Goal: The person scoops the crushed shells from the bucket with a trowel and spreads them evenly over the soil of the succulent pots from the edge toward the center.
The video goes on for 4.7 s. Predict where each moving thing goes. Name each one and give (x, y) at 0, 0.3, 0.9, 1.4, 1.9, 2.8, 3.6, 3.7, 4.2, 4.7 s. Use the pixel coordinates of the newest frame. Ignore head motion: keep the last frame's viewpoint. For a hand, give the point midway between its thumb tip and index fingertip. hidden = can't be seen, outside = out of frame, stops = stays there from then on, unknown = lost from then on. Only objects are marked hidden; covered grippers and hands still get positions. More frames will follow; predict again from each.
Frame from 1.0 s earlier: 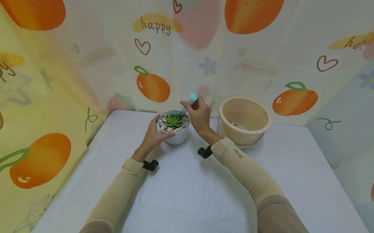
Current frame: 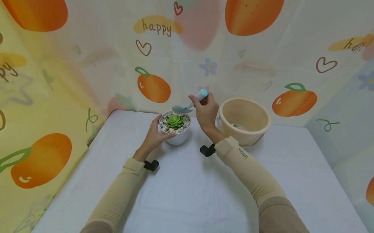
light blue trowel: (191, 104) (184, 108) (187, 105) (187, 105) (192, 105) (200, 104) (209, 102) (212, 101) (221, 98) (232, 95)
right hand: (190, 96) (184, 99) (186, 97) (188, 97) (194, 96) (203, 95) (213, 93) (215, 92) (226, 88) (237, 84)

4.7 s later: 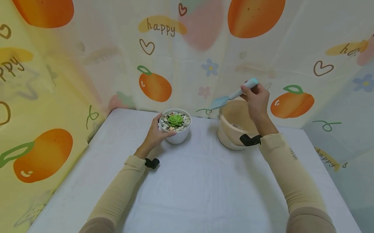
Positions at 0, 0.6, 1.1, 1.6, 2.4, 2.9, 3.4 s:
light blue trowel: (233, 95) (249, 94) (251, 101) (245, 108) (241, 115) (243, 117) (244, 118)
right hand: (238, 84) (254, 82) (254, 89) (247, 98) (243, 108) (245, 113) (248, 115)

